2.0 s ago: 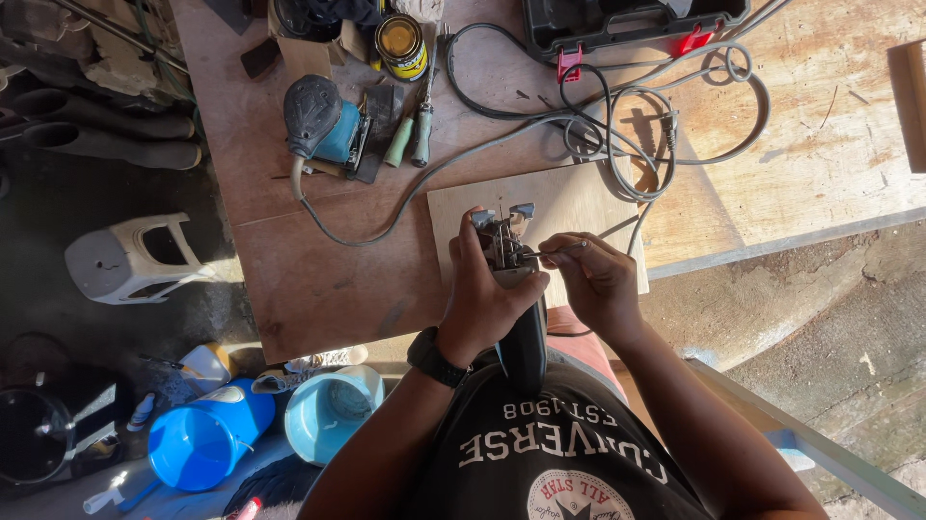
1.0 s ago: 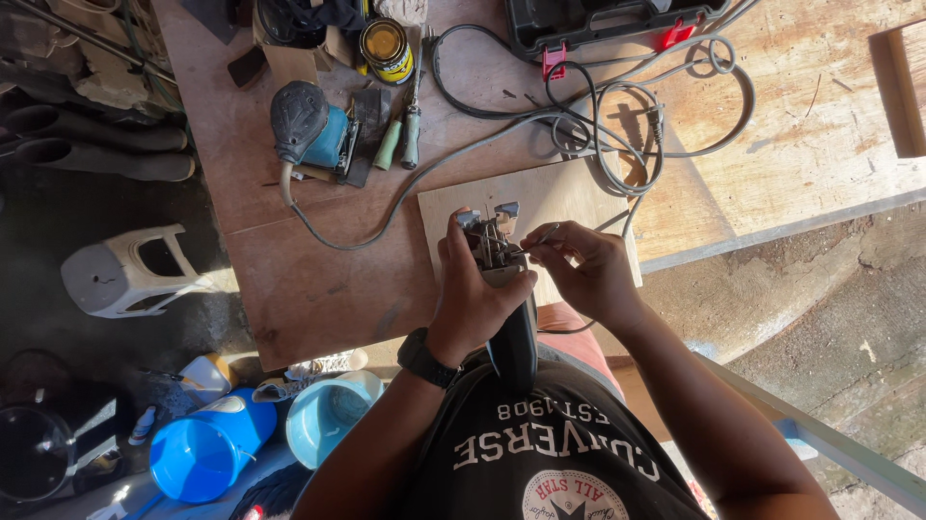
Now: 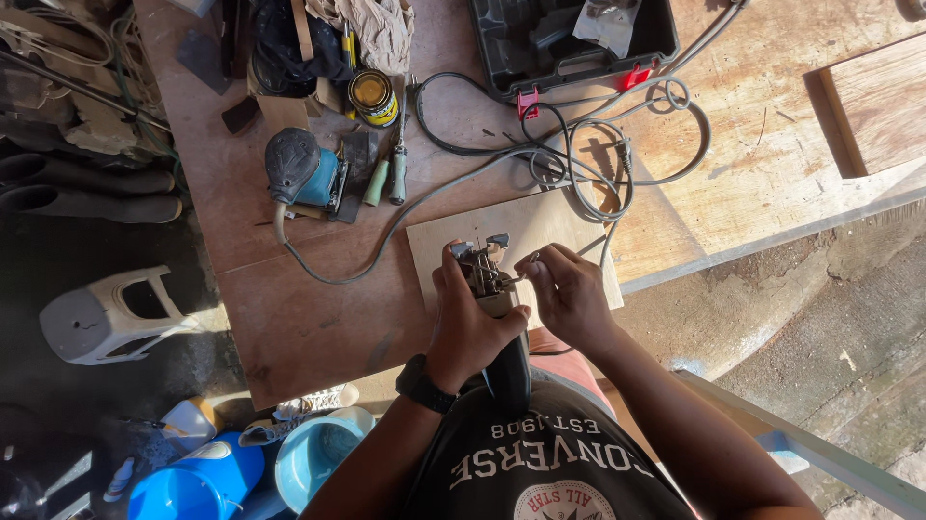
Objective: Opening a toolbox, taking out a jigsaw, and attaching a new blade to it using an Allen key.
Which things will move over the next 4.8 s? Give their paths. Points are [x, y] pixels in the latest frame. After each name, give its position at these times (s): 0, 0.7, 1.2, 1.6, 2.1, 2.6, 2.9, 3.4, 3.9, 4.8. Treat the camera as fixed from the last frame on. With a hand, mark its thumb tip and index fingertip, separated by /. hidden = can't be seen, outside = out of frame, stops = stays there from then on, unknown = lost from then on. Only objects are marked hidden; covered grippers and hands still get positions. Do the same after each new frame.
Allen key: [524, 272] [523, 242] [536, 220] [517, 224] stops
right hand: [529, 256]/[521, 274] [523, 232]/[515, 267] [538, 226]/[538, 226] [533, 243]/[526, 244] [517, 264]/[516, 250] [511, 268]/[499, 272] [512, 269]/[499, 271] [513, 272]/[499, 276] [514, 276]/[513, 285] [517, 281]/[522, 286]

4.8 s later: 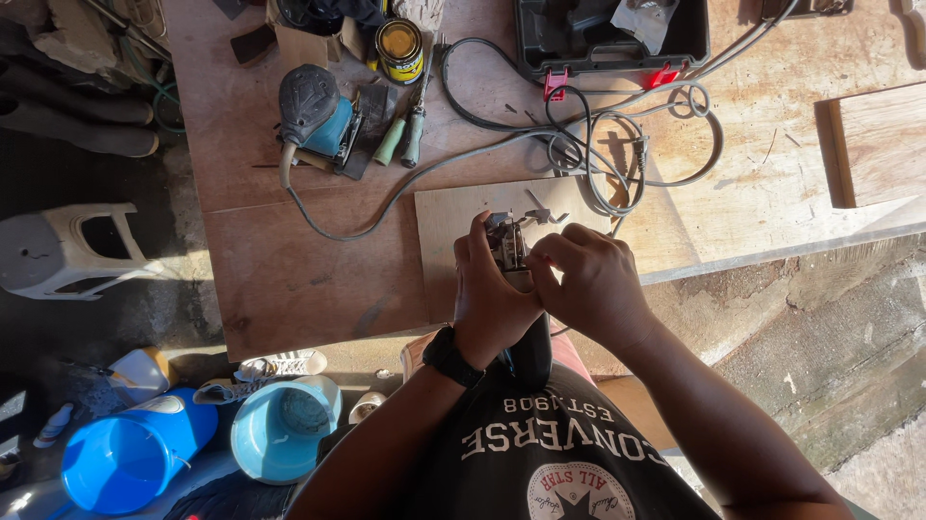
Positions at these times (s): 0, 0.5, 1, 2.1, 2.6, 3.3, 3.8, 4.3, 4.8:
jigsaw: [518, 289] [519, 290] [514, 285] [473, 290] [457, 284] [491, 278] [492, 276] [494, 279] [500, 280]
Allen key: [540, 205] [540, 205] [540, 205] [540, 193] [531, 208] [502, 243] [504, 238] [508, 225] [499, 228]
left hand: [542, 275]/[489, 215] [539, 272]/[491, 215] [545, 279]/[485, 213] [493, 313]/[434, 228] [496, 293]/[423, 221] [522, 292]/[475, 230] [524, 293]/[476, 231] [523, 295]/[476, 234] [530, 291]/[481, 234]
right hand: [538, 256]/[541, 262] [539, 257]/[543, 268] [531, 254]/[535, 258] [544, 199]/[545, 198] [538, 218]/[546, 220] [500, 238]/[493, 242] [499, 231]/[492, 233] [510, 234]/[492, 240] [503, 242]/[497, 248]

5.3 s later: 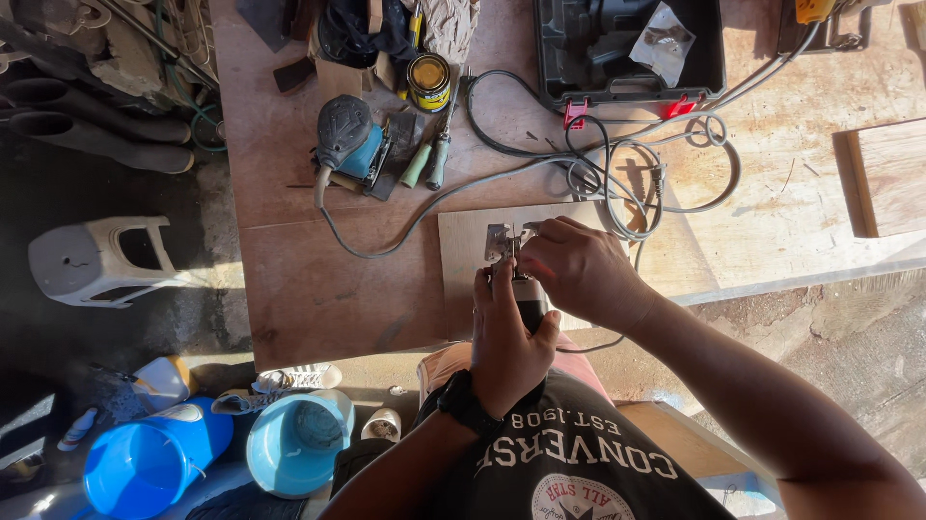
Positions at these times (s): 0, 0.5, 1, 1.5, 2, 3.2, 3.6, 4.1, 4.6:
Allen key: [525, 248] [530, 248] [570, 243] [570, 243] [602, 207] [587, 242] [564, 258] [548, 258] [561, 235]
left hand: [557, 312]/[513, 255] [562, 319]/[525, 260] [557, 316]/[527, 256] [539, 327]/[502, 263] [547, 309]/[510, 250] stops
right hand: [521, 265]/[528, 263] [531, 271]/[540, 268] [636, 210]/[617, 220] [712, 60]/[711, 61] [602, 216]/[595, 211] [575, 260]/[568, 246] [550, 261]/[545, 259] [540, 260]/[538, 259] [547, 254]/[545, 245]

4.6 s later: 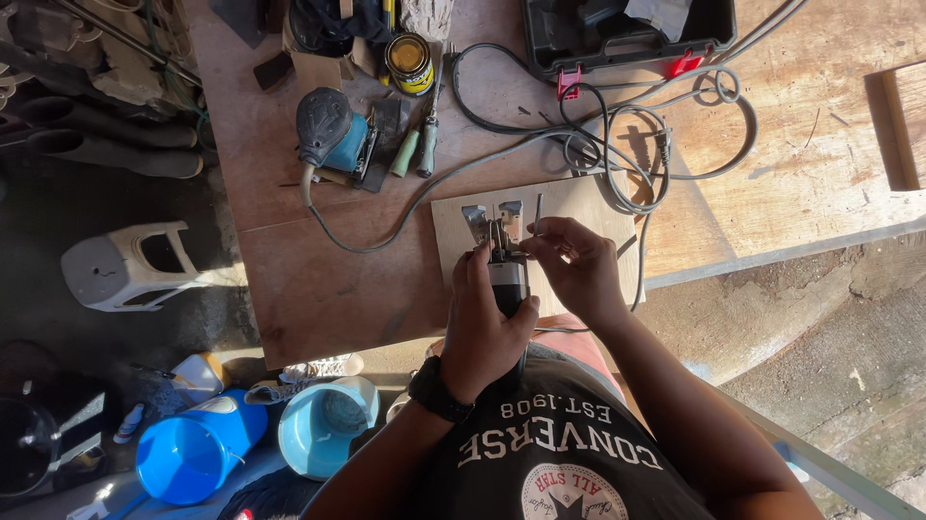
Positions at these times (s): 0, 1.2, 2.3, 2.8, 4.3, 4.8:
jigsaw: [506, 283] [509, 285] [518, 266] [508, 270] [478, 298] [490, 286]
Allen key: [537, 222] [539, 232] [567, 188] [708, 56] hidden hidden
black jigsaw power cord: [632, 162] [632, 162] [632, 162] [632, 162] [668, 171] [664, 192]
left hand: [534, 300]/[491, 236] [533, 300]/[495, 239] [538, 285]/[508, 227] [528, 287]/[493, 234] [505, 301]/[467, 253] [516, 301]/[469, 236]
right hand: [535, 239]/[532, 230] [534, 190]/[529, 236] [559, 202]/[544, 219] [684, 89]/[667, 105] [666, 211]/[688, 194] [642, 213]/[656, 226]

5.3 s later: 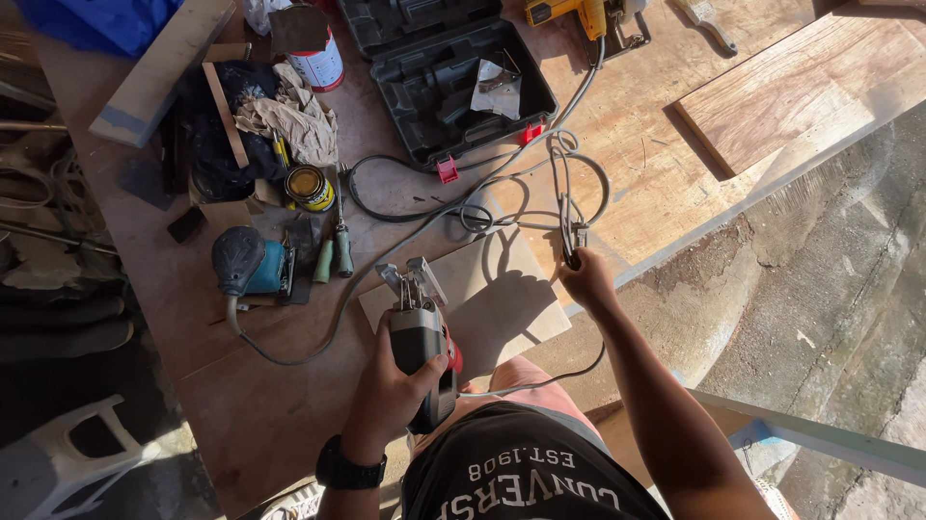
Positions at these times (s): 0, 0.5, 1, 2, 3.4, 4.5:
jigsaw: [421, 347] [420, 350] [428, 358] [360, 490] outside [276, 332]
black jigsaw power cord: [569, 231] [511, 303] [467, 338] [364, 444] [275, 449] [330, 279]
left hand: [440, 356]/[409, 308] [464, 355]/[395, 309] [491, 403]/[395, 361] [370, 484]/[282, 491] [304, 517]/[194, 502] [301, 357]/[238, 277]
right hand: [566, 269]/[575, 273] [470, 365]/[462, 341] [484, 393]/[470, 374] [477, 329]/[472, 307] [402, 394]/[388, 390] [544, 309]/[556, 312]

